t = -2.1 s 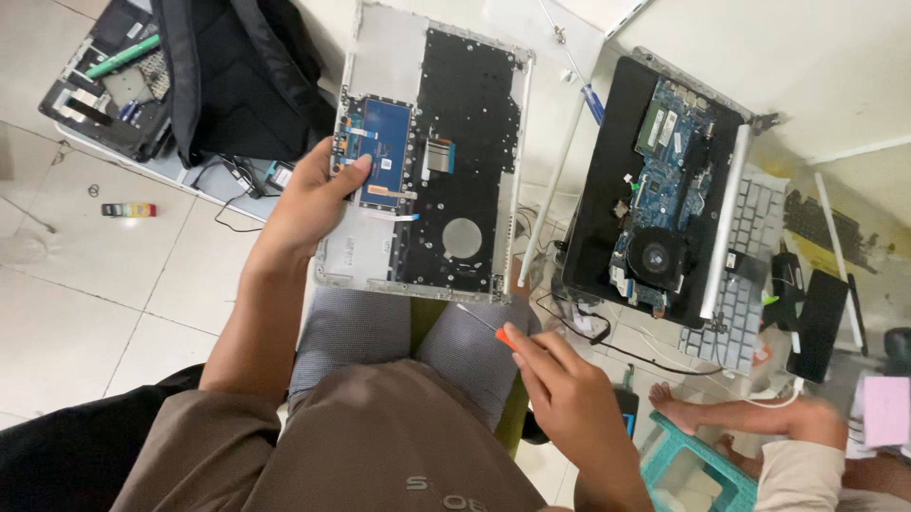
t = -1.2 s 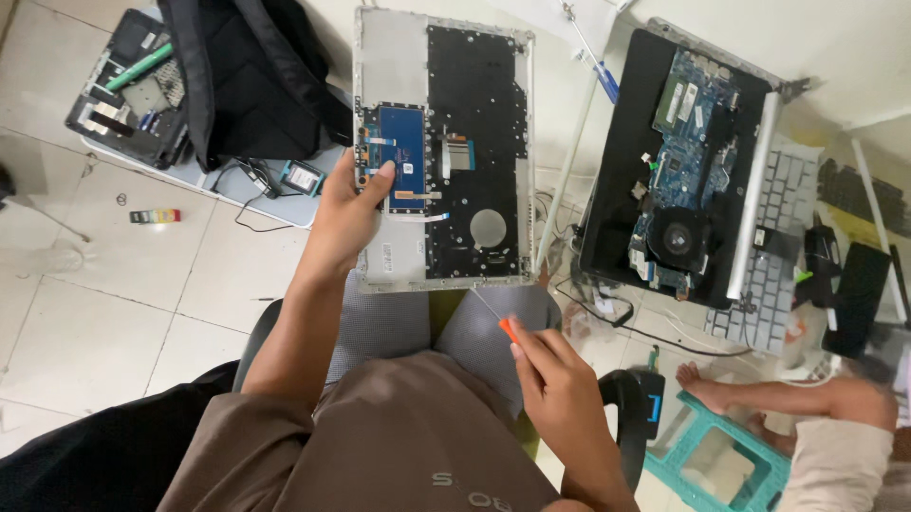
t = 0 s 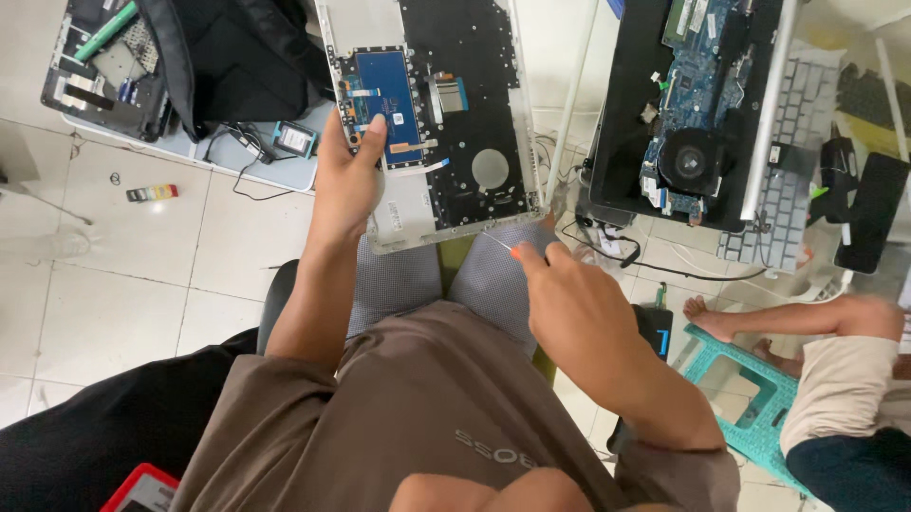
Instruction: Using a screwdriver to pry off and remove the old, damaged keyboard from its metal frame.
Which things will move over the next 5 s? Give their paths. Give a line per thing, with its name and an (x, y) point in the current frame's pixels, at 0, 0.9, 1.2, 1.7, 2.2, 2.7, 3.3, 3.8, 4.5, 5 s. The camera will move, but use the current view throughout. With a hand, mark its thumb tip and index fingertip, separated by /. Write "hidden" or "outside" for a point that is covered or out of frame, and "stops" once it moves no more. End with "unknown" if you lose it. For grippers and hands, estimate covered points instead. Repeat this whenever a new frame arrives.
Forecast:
silver laptop top case with blue touchpad board: (430, 111) (432, 104) (457, 102) (480, 87) (465, 99) (463, 98) (457, 95) (459, 88) (448, 68) (450, 106)
black perforated metal keyboard plate: (464, 108) (468, 95) (483, 91) (489, 84) (482, 89) (485, 87) (481, 88) (484, 88) (480, 82) (496, 82)
orange-handled screwdriver: (515, 253) (509, 265) (518, 256) (526, 248) (526, 244) (526, 225) (534, 224) (539, 218) (536, 229) (544, 220)
left hand: (376, 122)/(374, 105) (402, 136)/(332, 92) (434, 172)/(356, 109) (487, 247)/(509, 171) (478, 244)/(489, 181) (482, 246)/(482, 201) (479, 244)/(482, 202) (479, 243)/(486, 201) (485, 239)/(493, 180) (483, 188)/(485, 183)
right hand: (553, 288)/(528, 256) (516, 295)/(515, 258) (522, 284)/(521, 254) (529, 275)/(529, 243) (531, 270)/(529, 242) (518, 231)/(526, 226) (519, 226)/(538, 214) (537, 229)/(546, 221) (533, 228)/(536, 216) (533, 219)/(538, 215)

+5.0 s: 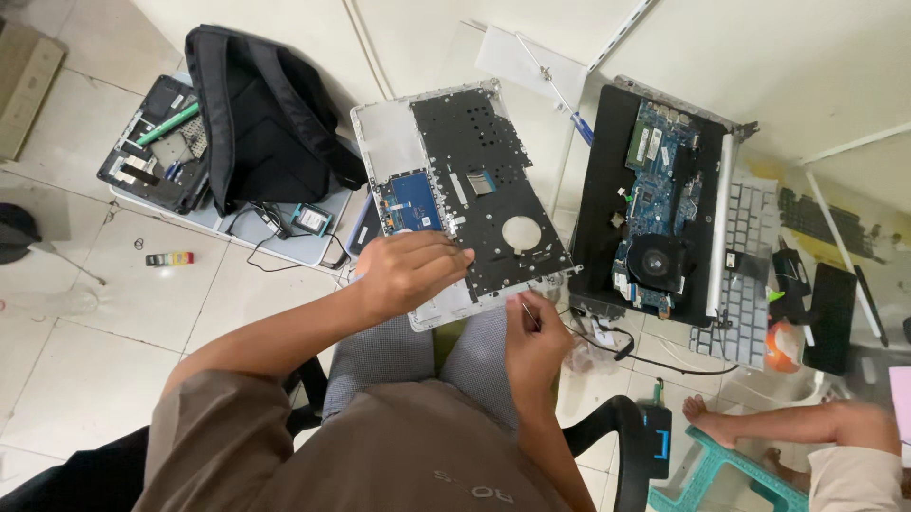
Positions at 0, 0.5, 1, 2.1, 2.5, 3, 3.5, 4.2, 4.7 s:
black perforated metal keyboard plate: (487, 192) (485, 196) (510, 186) (580, 286) (513, 300) (457, 287) (459, 283) (474, 295) (479, 310)
orange-handled screwdriver: (527, 306) (520, 305) (509, 277) (684, 324) (610, 324) (594, 314) (565, 300) (622, 249) (519, 216)
left hand: (473, 274)/(475, 270) (462, 260)/(458, 267) (490, 232)/(484, 243) (484, 313)/(516, 293) (493, 311)/(489, 254) (430, 307)/(415, 261) (427, 309)/(414, 273) (447, 321)/(442, 288) (462, 335)/(461, 300)
right hand: (517, 304)/(522, 301) (512, 299)/(518, 298) (513, 303)/(519, 297) (611, 326)/(613, 351) (566, 328)/(563, 335) (551, 334)/(544, 320) (533, 322)/(530, 308) (593, 257)/(588, 264) (500, 240)/(493, 204)

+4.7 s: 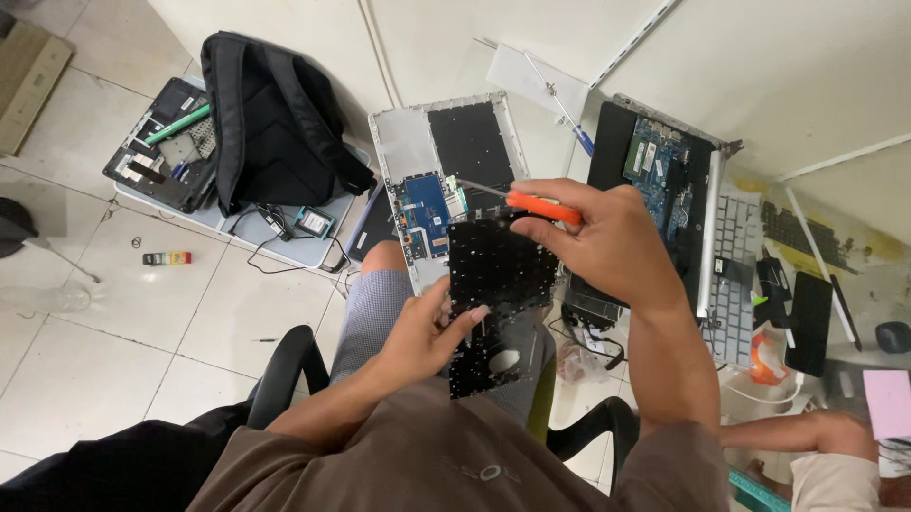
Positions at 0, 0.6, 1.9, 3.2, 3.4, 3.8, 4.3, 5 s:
black perforated metal keyboard plate: (498, 296) (498, 297) (447, 218) (397, 222) (395, 236) (400, 297) (390, 307) (392, 260)
orange-handled screwdriver: (541, 208) (562, 161) (637, 299) (584, 289) (582, 286) (567, 274) (570, 272) (577, 281)
left hand: (478, 322)/(478, 290) (474, 320)/(476, 294) (425, 262)/(394, 240) (389, 274)/(344, 257) (395, 278)/(342, 257) (403, 297)/(356, 275) (413, 326)/(380, 288) (394, 294)/(336, 281)
right hand: (522, 230)/(518, 197) (547, 184)/(544, 195) (589, 307)/(599, 285) (540, 306)/(536, 312) (533, 305)/(538, 314) (530, 305)/(541, 312) (534, 304)/(533, 299) (523, 303)/(527, 315)

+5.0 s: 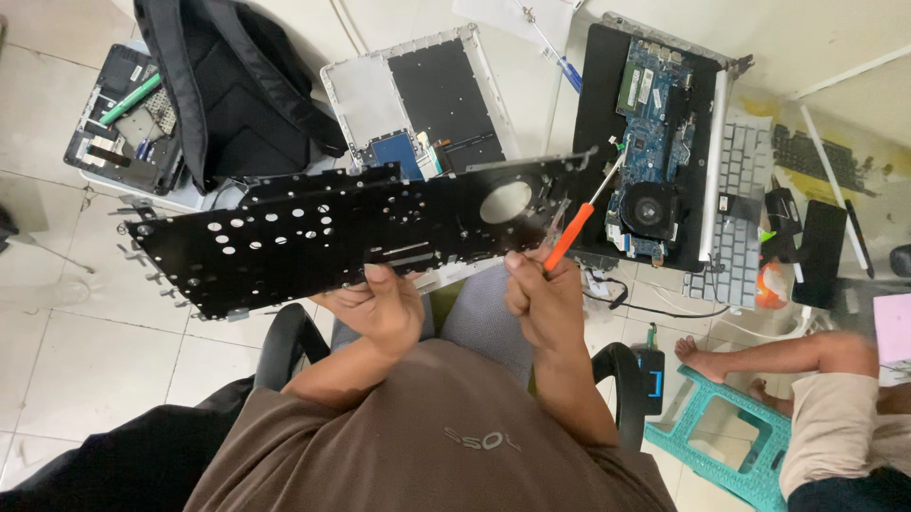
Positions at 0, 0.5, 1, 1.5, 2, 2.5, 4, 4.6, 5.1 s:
black perforated metal keyboard plate: (363, 235) (371, 240) (389, 189) (392, 192) (379, 212) (386, 301) (359, 256) (376, 223) (365, 218)
orange-handled screwdriver: (569, 236) (581, 242) (584, 250) (572, 240) (571, 241) (561, 240) (558, 241) (550, 240) (552, 245)
left hand: (366, 274)/(301, 266) (373, 279)/(305, 266) (367, 251)/(326, 231) (367, 253)/(323, 233) (368, 263)/(310, 246) (389, 331)/(362, 300) (381, 290)/(375, 266) (371, 257)/(333, 263) (380, 256)/(306, 248)
right hand: (513, 265)/(518, 277) (520, 274)/(542, 287) (520, 276)/(539, 311) (520, 282)/(531, 299) (523, 279)/(540, 297) (518, 279)/(540, 289) (507, 275)/(501, 275) (489, 270)/(491, 282) (491, 276)/(492, 269)

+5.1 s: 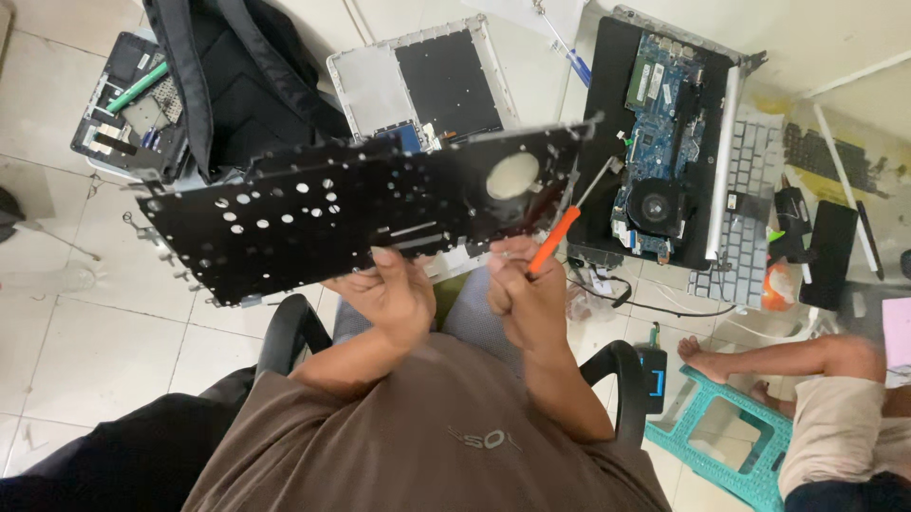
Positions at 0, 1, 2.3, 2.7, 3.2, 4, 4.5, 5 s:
black perforated metal keyboard plate: (367, 210) (398, 194) (465, 329) (407, 248) (426, 214) (421, 219) (414, 247) (417, 249)
orange-handled screwdriver: (555, 239) (560, 260) (576, 282) (572, 273) (568, 281) (567, 278) (577, 278) (583, 287)
left hand: (382, 248)/(308, 240) (444, 238)/(486, 258) (471, 354)/(500, 298) (458, 282)/(462, 276) (456, 276)/(465, 259) (461, 267)/(465, 245) (466, 290)/(467, 273) (469, 288)/(467, 263)
right hand: (494, 270)/(495, 263) (557, 286)/(517, 262) (542, 276)/(530, 280) (511, 279)/(512, 277) (510, 287)/(524, 319) (507, 280)/(527, 303) (519, 281)/(539, 298) (520, 288)/(532, 296)

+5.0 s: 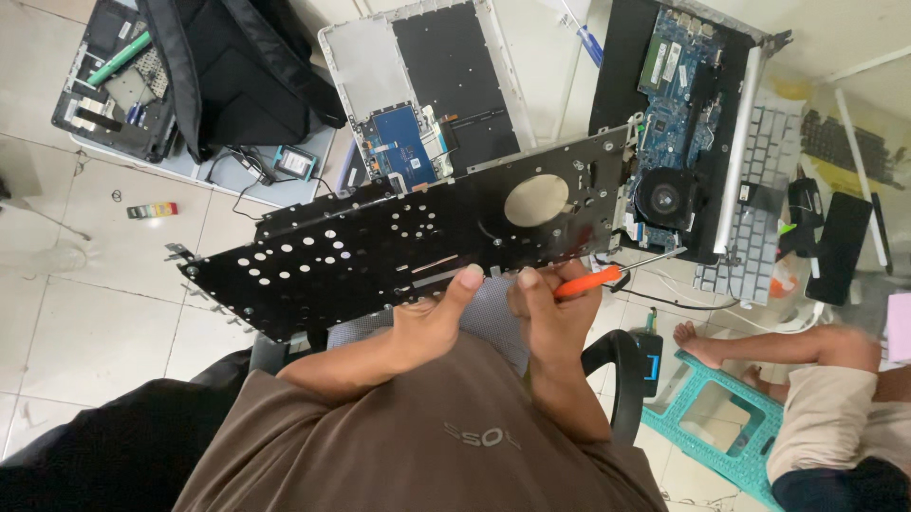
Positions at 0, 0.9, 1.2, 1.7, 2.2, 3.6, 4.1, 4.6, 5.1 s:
black perforated metal keyboard plate: (416, 236) (410, 237) (411, 245) (412, 246) (415, 250) (483, 191) (385, 194) (445, 185) (446, 191)
orange-handled screwdriver: (589, 282) (582, 275) (577, 266) (579, 267) (582, 276) (565, 297) (655, 331) (552, 323) (533, 326)
left hand: (469, 279)/(468, 252) (462, 277)/(466, 252) (461, 284)/(467, 263) (466, 287)/(470, 262) (461, 292)/(459, 265) (438, 253)/(448, 248) (401, 263)/(455, 227) (487, 252)/(500, 234) (486, 264)/(496, 232)
right hand: (523, 280)/(536, 288) (524, 281)/(521, 270) (520, 282)/(517, 282) (521, 286)/(531, 306) (518, 295)/(538, 321) (550, 309)/(562, 301) (696, 337)/(710, 346) (593, 350)/(601, 344) (575, 353)/(578, 350)

